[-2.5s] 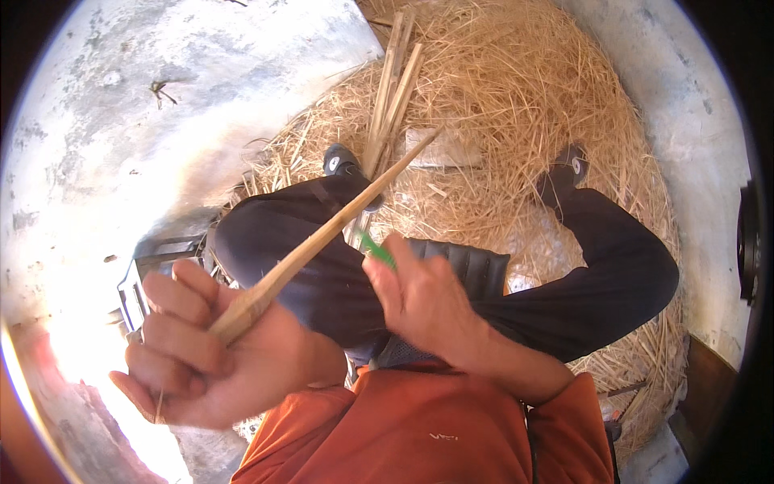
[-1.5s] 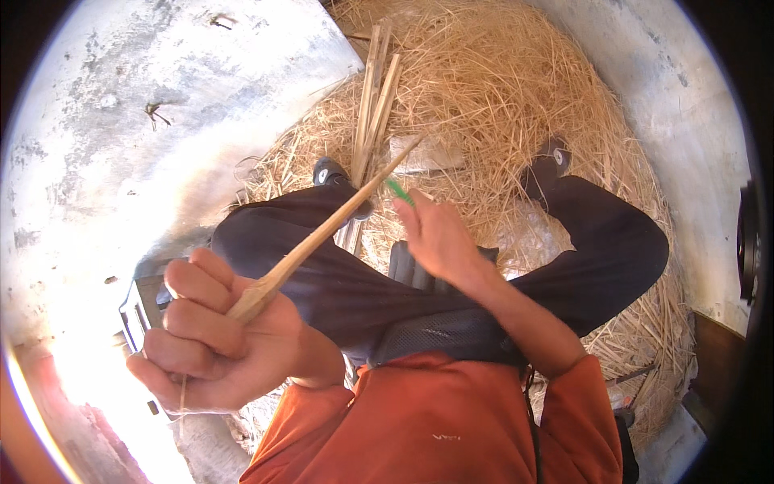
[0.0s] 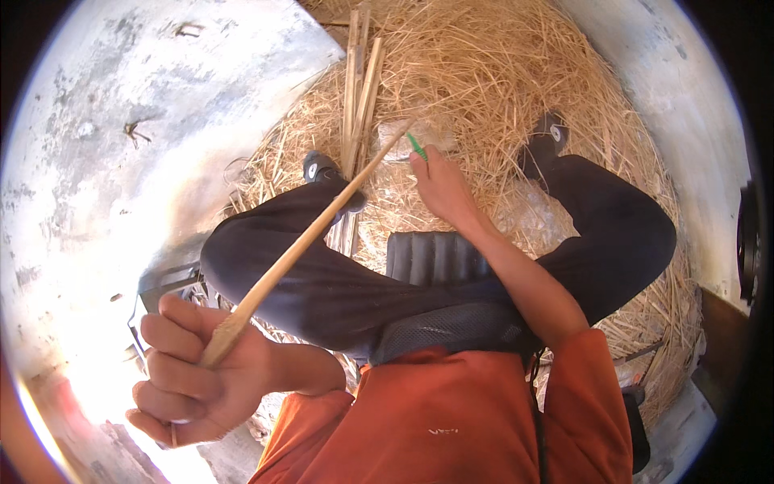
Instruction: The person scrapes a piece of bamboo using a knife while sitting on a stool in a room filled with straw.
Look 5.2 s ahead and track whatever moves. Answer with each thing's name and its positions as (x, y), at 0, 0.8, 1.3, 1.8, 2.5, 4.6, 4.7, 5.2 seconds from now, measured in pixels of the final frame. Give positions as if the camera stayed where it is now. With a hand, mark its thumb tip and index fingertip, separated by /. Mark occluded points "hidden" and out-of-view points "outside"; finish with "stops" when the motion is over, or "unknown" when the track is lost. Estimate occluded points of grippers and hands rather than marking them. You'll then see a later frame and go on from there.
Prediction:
long bamboo strip: (310, 236) (306, 247) (318, 259) (317, 250) (323, 240) (311, 228) (305, 231) (294, 258)
green-handled knife: (416, 146) (367, 221) (364, 253) (377, 216) (396, 200) (416, 149) (398, 155) (326, 272)
left hand: (132, 392)/(197, 383) (113, 411)/(181, 425) (126, 418)/(193, 429) (123, 419)/(192, 432) (122, 423)/(186, 424) (100, 396)/(161, 407) (102, 403)/(163, 411) (119, 415)/(184, 425)
right hand: (414, 156)/(423, 168) (368, 241)/(387, 239) (365, 276)/(386, 268) (386, 239)/(399, 234) (395, 219)/(409, 220) (424, 165)/(429, 169) (407, 174)/(412, 179) (338, 307)/(361, 296)

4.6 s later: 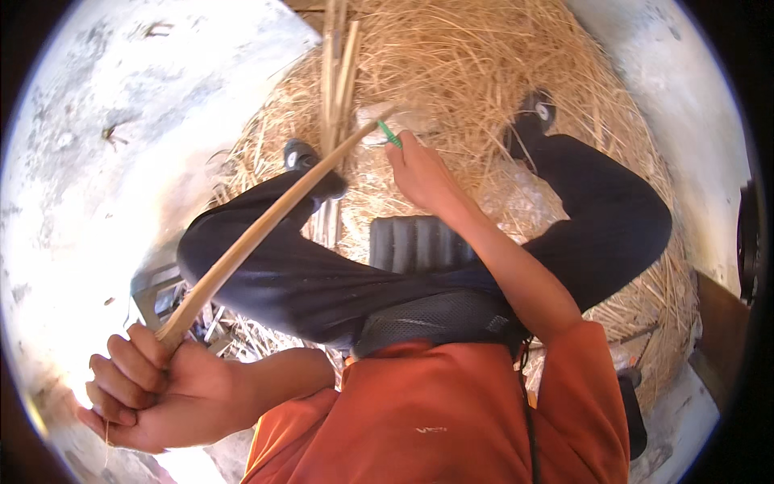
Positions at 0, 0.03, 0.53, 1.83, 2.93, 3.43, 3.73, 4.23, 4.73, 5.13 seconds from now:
long bamboo strip: (266, 224) (260, 228) (238, 260) (273, 245) (282, 220) (269, 215) (263, 203) (264, 209) (264, 212) (257, 233)
green-handled knife: (388, 132) (367, 140) (286, 268) (338, 216) (401, 142) (398, 160) (405, 147) (378, 130) (391, 110) (277, 275)
left hand: (82, 403)/(136, 410) (84, 410)/(138, 414) (97, 419)/(155, 427) (97, 436)/(162, 437) (80, 401)/(140, 412) (78, 388)/(132, 403) (77, 371)/(117, 384) (76, 381)/(116, 397) (80, 390)/(123, 404) (97, 417)/(150, 427)
right hand: (396, 148)/(404, 152) (377, 159)/(385, 163) (300, 304)/(323, 291) (356, 229)/(373, 217) (410, 163)/(419, 163) (401, 164)/(416, 178) (402, 148)/(418, 156) (404, 157)/(412, 158) (390, 127)/(400, 135) (302, 303)/(317, 284)

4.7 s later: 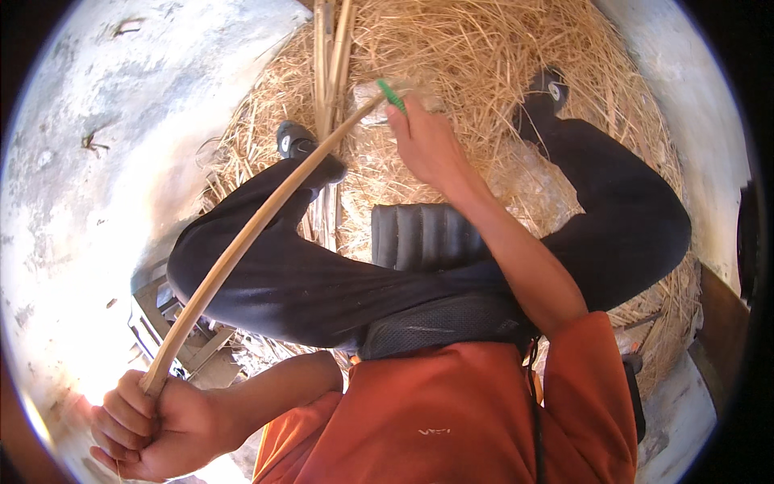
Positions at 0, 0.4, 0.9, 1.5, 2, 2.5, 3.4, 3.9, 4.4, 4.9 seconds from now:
long bamboo strip: (252, 229) (242, 270) (242, 298) (251, 277) (259, 257) (259, 253) (263, 255) (263, 264) (276, 256) (262, 242)
green-handled knife: (391, 94) (272, 303) (294, 275) (355, 187) (355, 173) (338, 176) (397, 131) (397, 126) (393, 116) (429, 125)
left hand: (100, 452)/(141, 453) (123, 479)/(171, 475) outside/(181, 477) (124, 479)/(173, 472) (119, 458)/(167, 455) (113, 462)/(163, 458) (111, 458)/(162, 459) (118, 483)/(167, 472) outside/(170, 478) (99, 458)/(151, 457)
right hand: (390, 114)/(401, 121) (302, 333)/(316, 311) (314, 304)/(336, 284) (355, 222)/(377, 208) (358, 203)/(376, 191) (365, 193)/(382, 185) (405, 149)/(417, 146) (399, 132)/(413, 130) (398, 124)/(404, 132) (432, 140)/(440, 144)

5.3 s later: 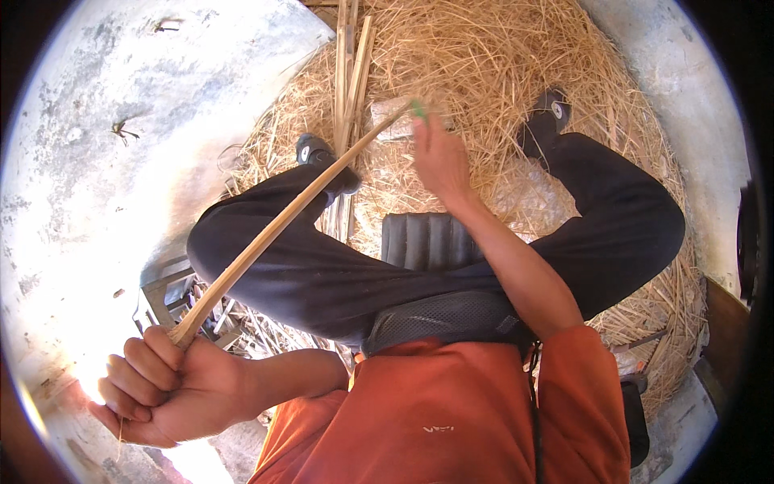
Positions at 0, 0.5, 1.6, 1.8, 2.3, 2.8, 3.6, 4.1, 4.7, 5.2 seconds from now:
long bamboo strip: (283, 219) (281, 217) (275, 219) (276, 216) (255, 249) (256, 269) (282, 247) (282, 237) (280, 232) (288, 215)
green-handled knife: (418, 110) (477, 72) (372, 116) (277, 237) (283, 311) (286, 290) (353, 211) (380, 170) (381, 161) (400, 167)
left hand: (96, 405)/(150, 409) (98, 399)/(149, 407) (95, 394)/(132, 400) (95, 381)/(135, 398) (110, 419)/(162, 421) (125, 416)/(175, 420) (119, 430)/(174, 427) (110, 402)/(165, 405) (108, 401)/(160, 403) (101, 394)/(147, 399)
right hand: (419, 120)/(426, 128) (458, 99)/(448, 103) (367, 137)/(373, 146) (302, 261)/(312, 247) (307, 334)/(324, 321) (308, 329)/(332, 317) (367, 227)/(382, 222) (378, 189)/(393, 193) (380, 179)/(396, 183) (407, 175)/(419, 180)

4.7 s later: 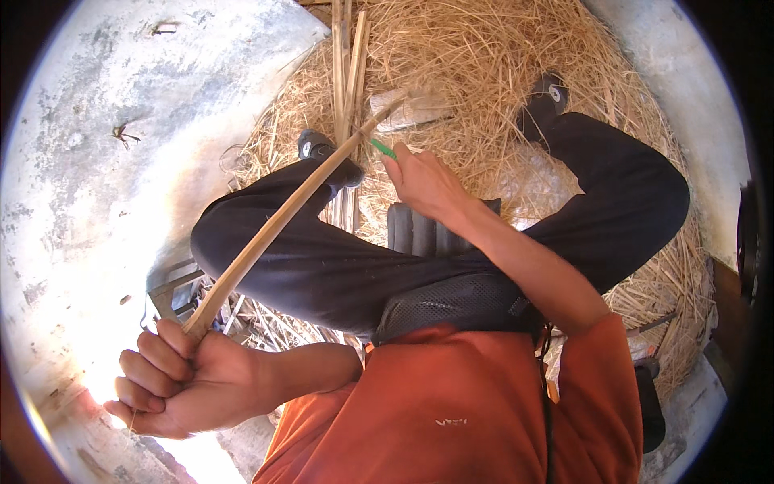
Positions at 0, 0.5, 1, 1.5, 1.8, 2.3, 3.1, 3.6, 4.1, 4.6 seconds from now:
long bamboo strip: (283, 215) (291, 201) (280, 205) (266, 203) (267, 192) (255, 204) (224, 283) (253, 291) (273, 256) (279, 230)
green-handled knife: (381, 148) (400, 155) (387, 138) (394, 117) (439, 128) (358, 97) (287, 301) (310, 249) (356, 205) (366, 186)
left hand: (109, 394)/(163, 396) (101, 388)/(149, 392) (103, 391)/(146, 399) (85, 367)/(123, 376) (79, 367)/(118, 379) (73, 393)/(122, 388) (140, 424)/(183, 390) (145, 428)/(194, 399) (129, 432)/(183, 400) (119, 425)/(168, 396)
right hand: (381, 165)/(397, 169) (408, 162)/(421, 167) (395, 145)/(410, 151) (398, 120)/(413, 126) (434, 135)/(438, 140) (366, 112)/(376, 134) (301, 329)/(325, 315) (327, 266)/(350, 252) (356, 229)/(378, 223) (362, 202)/(384, 200)

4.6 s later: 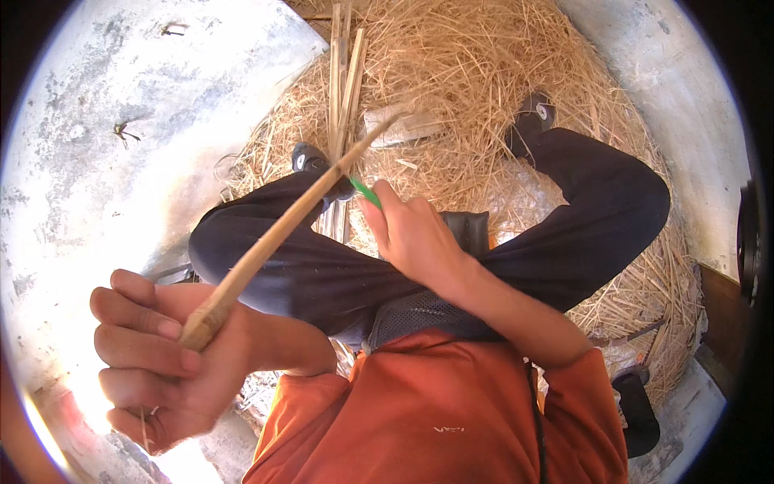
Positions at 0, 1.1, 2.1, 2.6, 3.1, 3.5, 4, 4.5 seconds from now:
long bamboo strip: (290, 219) (293, 166) (294, 173) (281, 171) (270, 183) (280, 180) (275, 183) (285, 183)
green-handled knife: (364, 191) (374, 144) (382, 143) (394, 138) (363, 149) (382, 143) (381, 140) (400, 134)
left hand: (111, 407)/(167, 379) (54, 343)/(116, 343) (54, 331)/(117, 340) (61, 318)/(115, 333) (61, 309)/(116, 331) (58, 318)/(118, 338) (63, 319)/(118, 339) (59, 331)/(123, 344)
right hand: (361, 205)/(380, 205) (372, 149)/(386, 154) (390, 142)/(402, 150) (389, 144)/(399, 153) (363, 156)/(375, 162) (383, 150)/(393, 152) (381, 147)/(393, 154) (401, 141)/(414, 143)

